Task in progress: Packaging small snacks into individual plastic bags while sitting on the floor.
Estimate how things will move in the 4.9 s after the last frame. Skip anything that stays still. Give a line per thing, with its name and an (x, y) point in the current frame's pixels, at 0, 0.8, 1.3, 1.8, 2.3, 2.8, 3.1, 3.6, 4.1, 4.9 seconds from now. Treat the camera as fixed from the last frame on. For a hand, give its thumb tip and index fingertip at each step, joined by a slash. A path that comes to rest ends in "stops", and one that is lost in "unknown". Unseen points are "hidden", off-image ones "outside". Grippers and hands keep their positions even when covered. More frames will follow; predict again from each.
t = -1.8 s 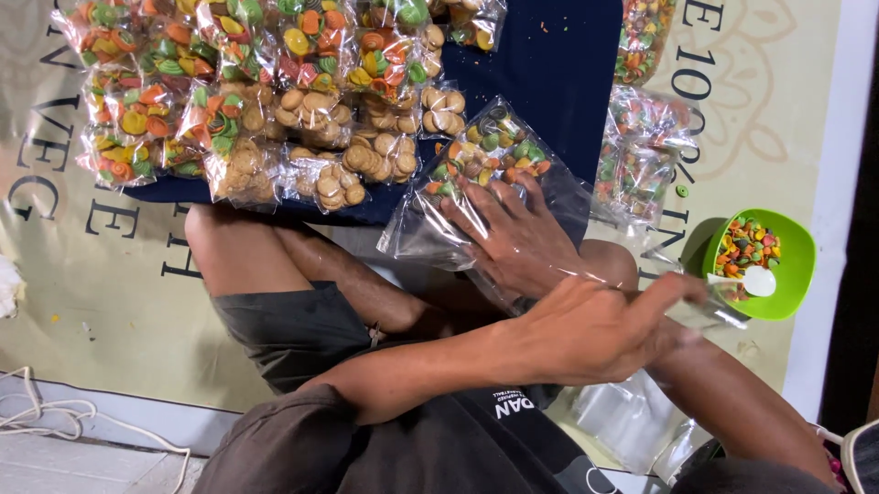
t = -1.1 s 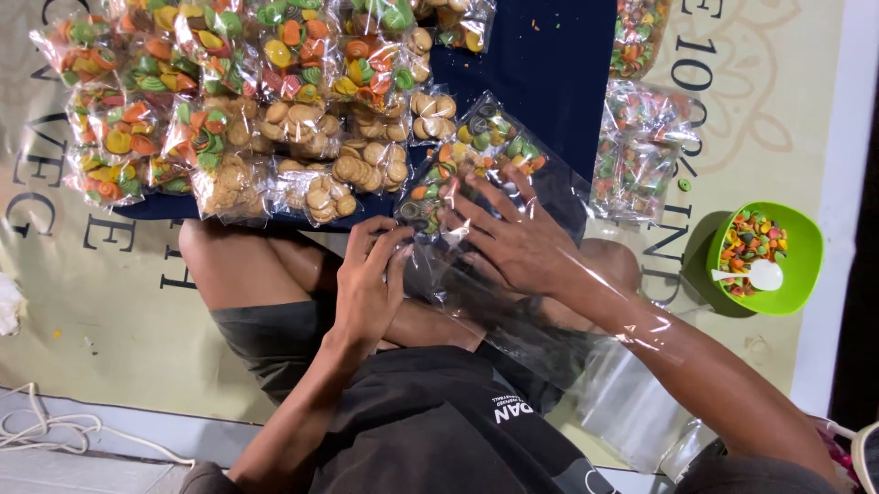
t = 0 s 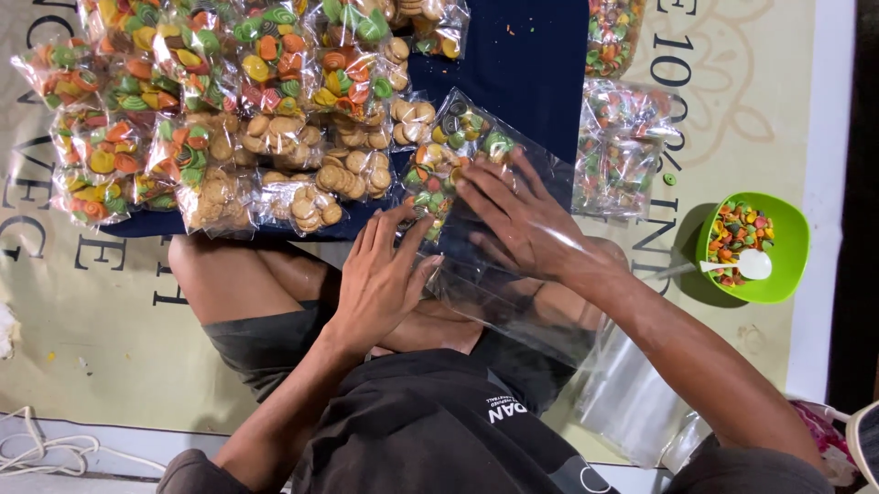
large clear plastic bag: (515, 226) (518, 230) (528, 232) (529, 228) (546, 209) (533, 193) stops
small packet of orange, yellow and green snacks: (350, 81) (350, 81) (350, 81) (350, 81) (350, 81) (350, 81) (350, 81) (357, 102) (357, 100) (485, 184)
left hand: (440, 253)/(433, 216) (435, 230)/(440, 210) (509, 236)/(502, 155) (522, 243)/(515, 160) (533, 216)/(504, 134) (496, 179)/(490, 135) (389, 123)/(365, 65) (360, 136)/(367, 74) (369, 126)/(361, 87) (463, 200)/(472, 168)
right hand: (467, 234)/(453, 185) (459, 240)/(435, 213) (502, 256)/(480, 210) (522, 246)/(512, 178) (605, 244)/(602, 191) (663, 281)/(677, 257) (651, 294)/(664, 275) (677, 304)/(686, 296) (671, 246)/(694, 228) (501, 197)/(506, 176)

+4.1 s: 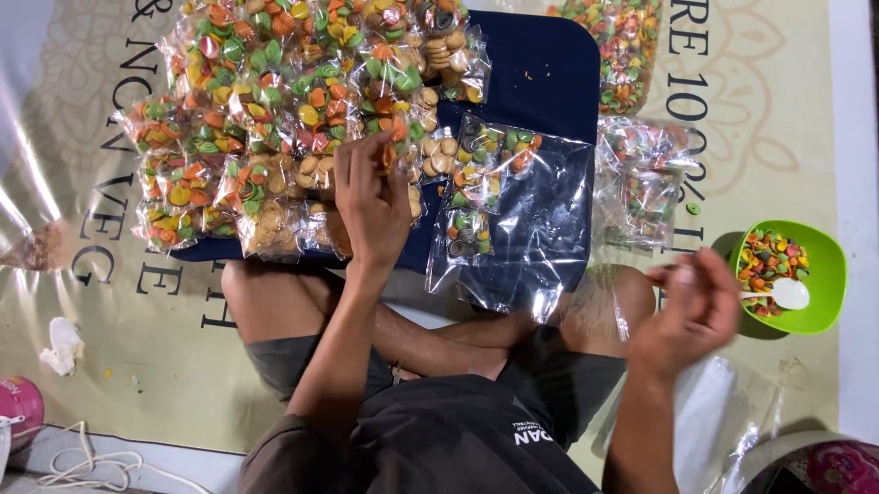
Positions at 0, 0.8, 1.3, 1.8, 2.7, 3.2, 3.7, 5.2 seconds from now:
small packet of orange, yellow and green snacks: (387, 141) (497, 211) (549, 214) (570, 249) (651, 248) (637, 245) (638, 239) (678, 287)
left hand: (397, 163)/(390, 130) (478, 225)/(487, 197) (525, 237)/(514, 216) (556, 246)/(561, 230) (599, 287)/(606, 258) (603, 291)/(612, 271) (604, 297)/(611, 279) (664, 290)/(678, 277)
right hand: (683, 269)/(703, 252) (513, 222)/(516, 203) (567, 233)/(578, 214) (578, 269)/(614, 214) (648, 249)/(657, 247) (638, 250)/(643, 244) (650, 242)/(641, 240) (694, 300)/(698, 273)

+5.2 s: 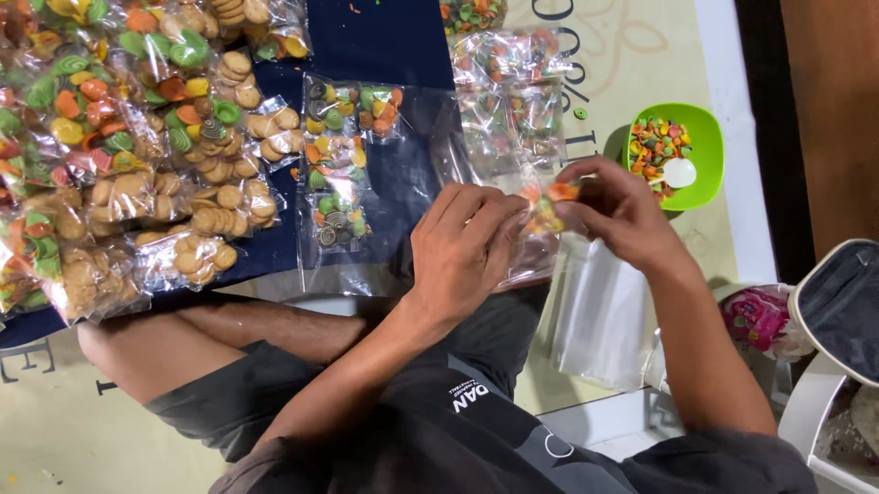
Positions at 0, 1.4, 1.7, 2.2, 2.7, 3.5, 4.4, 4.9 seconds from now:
large clear plastic bag: (419, 189) (423, 186) (417, 187) (428, 194) (430, 198) (411, 195) (402, 206) (407, 204)
small packet of orange, yellow and green snacks: (547, 206) (442, 178) (405, 169) (397, 166) (376, 167) (365, 162) (356, 162) (356, 158)
left hand: (516, 221)/(521, 205) (532, 207)/(540, 200) (536, 205)/(538, 209) (417, 205)/(412, 181) (400, 230)/(354, 165) (349, 260)/(333, 248) (331, 267)/(328, 252) (347, 289)/(312, 255)
right hand: (565, 214)/(563, 186) (465, 188)/(456, 160) (417, 180)/(422, 153) (430, 172)/(429, 163) (416, 225)/(393, 187) (411, 266)/(367, 230) (375, 270)/(329, 238) (371, 269)/(336, 229)

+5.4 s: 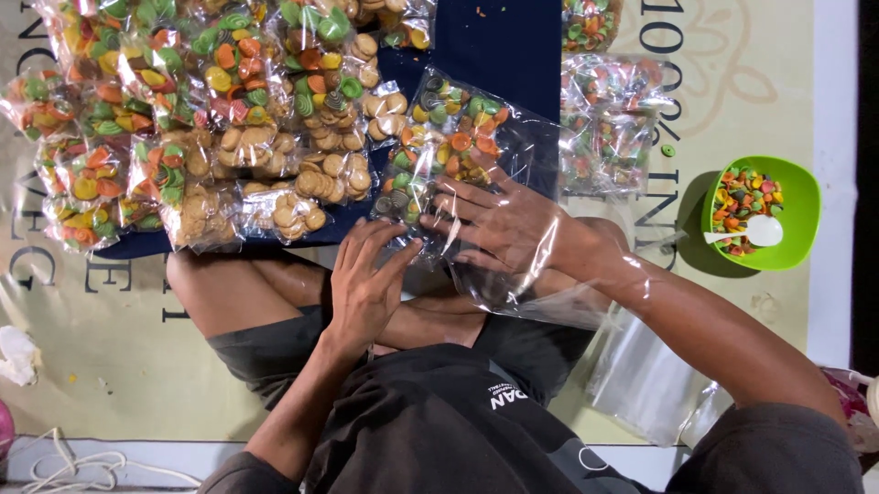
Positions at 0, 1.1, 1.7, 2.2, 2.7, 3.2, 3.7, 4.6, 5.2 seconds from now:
large clear plastic bag: (497, 203) (516, 196) (494, 190) (510, 195) (505, 205) stops
small packet of orange, yellow and green snacks: (467, 154) (470, 160) hidden hidden hidden hidden hidden (491, 167) (491, 167)
small packet of multicoloured snacks with dark pieces: hidden hidden hidden outside outside outside outside (567, 174) (557, 182)
left hand: (408, 254)/(421, 245) (466, 251)/(452, 210) (508, 209)/(483, 130) (501, 203)/(485, 139) (499, 209)/(482, 144) (477, 214)/(475, 148) (482, 209)/(475, 157) (483, 170)/(500, 129) (528, 163)/(533, 170)
right hand: (460, 253)/(430, 220) (503, 240)/(485, 174) (557, 233)/(537, 171) (692, 201)/(708, 176) outside outside outside (598, 135)/(565, 147) (552, 212)/(557, 157)

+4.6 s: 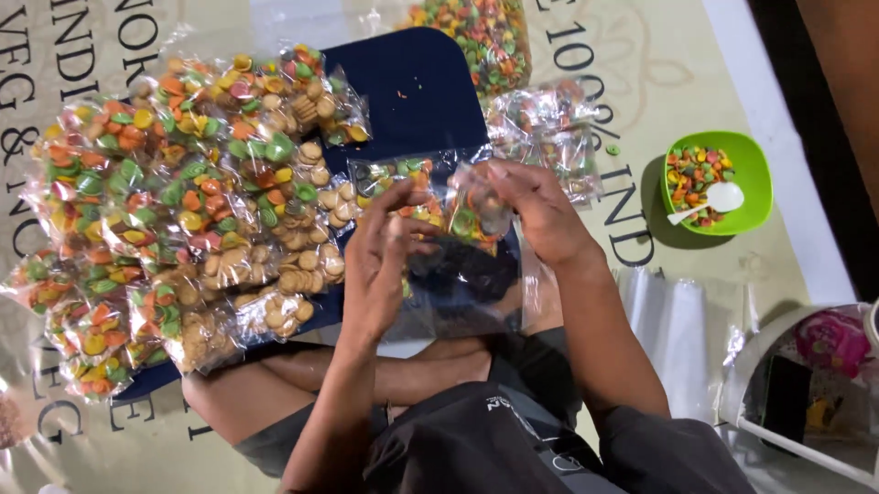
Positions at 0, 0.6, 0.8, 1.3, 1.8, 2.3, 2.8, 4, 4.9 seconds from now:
large clear plastic bag: (453, 247) (453, 247) (453, 247) (453, 247) (453, 247) (453, 247) (453, 247) (453, 247) (448, 224)
small packet of multicoloured snacks with dark pieces: (475, 209) (466, 220) (459, 222) (452, 221) (440, 221) (445, 237) (445, 227) (506, 254) (566, 180)
left hand: (399, 226)/(412, 182) (442, 206)/(450, 210) (447, 216)/(444, 213) (435, 207)/(442, 202) (422, 213)/(429, 207) (410, 229)/(433, 231) (441, 234)/(424, 202) (494, 273)/(485, 244) (512, 243)/(507, 221)
right hand: (498, 165)/(475, 182) (474, 245)/(467, 194) (469, 221)/(467, 213) (472, 204)/(466, 204) (457, 224)/(450, 211) (470, 219)/(452, 223) (482, 224)/(466, 180) (514, 269)/(516, 212) (571, 179)/(573, 183)

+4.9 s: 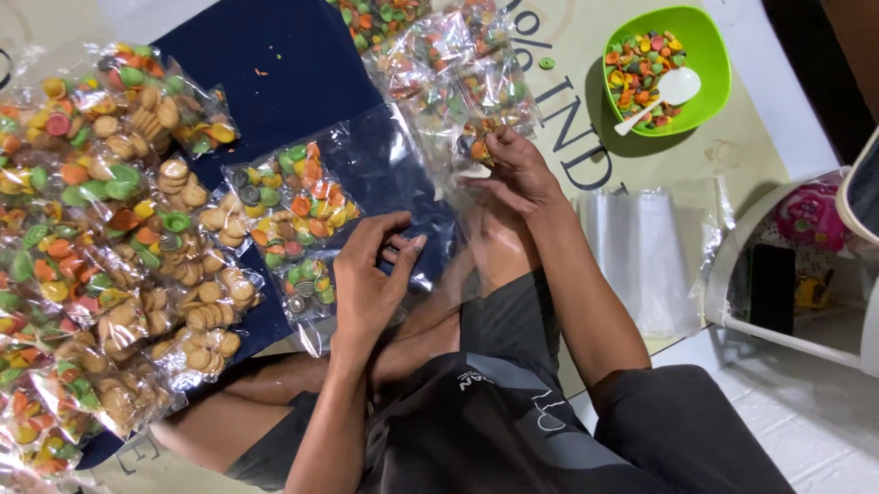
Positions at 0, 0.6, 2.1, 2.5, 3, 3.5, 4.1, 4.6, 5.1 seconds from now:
large clear plastic bag: (371, 220) (367, 225) (355, 230) (357, 234) (388, 228) (382, 248) (387, 239) (386, 239) (390, 233)
small packet of multicoloured snacks with dark pieces: (479, 143) (456, 161) (441, 150) (456, 135) (557, 110) (574, 103) (565, 110) (567, 101) (576, 168)
left hand: (420, 238)/(409, 215) (432, 244)/(414, 224) (429, 239)/(414, 224) (427, 239)/(416, 222) (457, 247)/(439, 228) (550, 192)/(504, 184) (528, 166)/(516, 160) (529, 159)/(518, 165) (523, 171)/(495, 132)
right hand: (490, 138)/(495, 140) (469, 160)/(469, 160) (447, 137)/(446, 136) (472, 119)/(465, 117) (575, 103)/(569, 96) (601, 96)/(583, 80) (590, 104)/(570, 83) (597, 96)/(579, 79) (599, 171)/(597, 148)

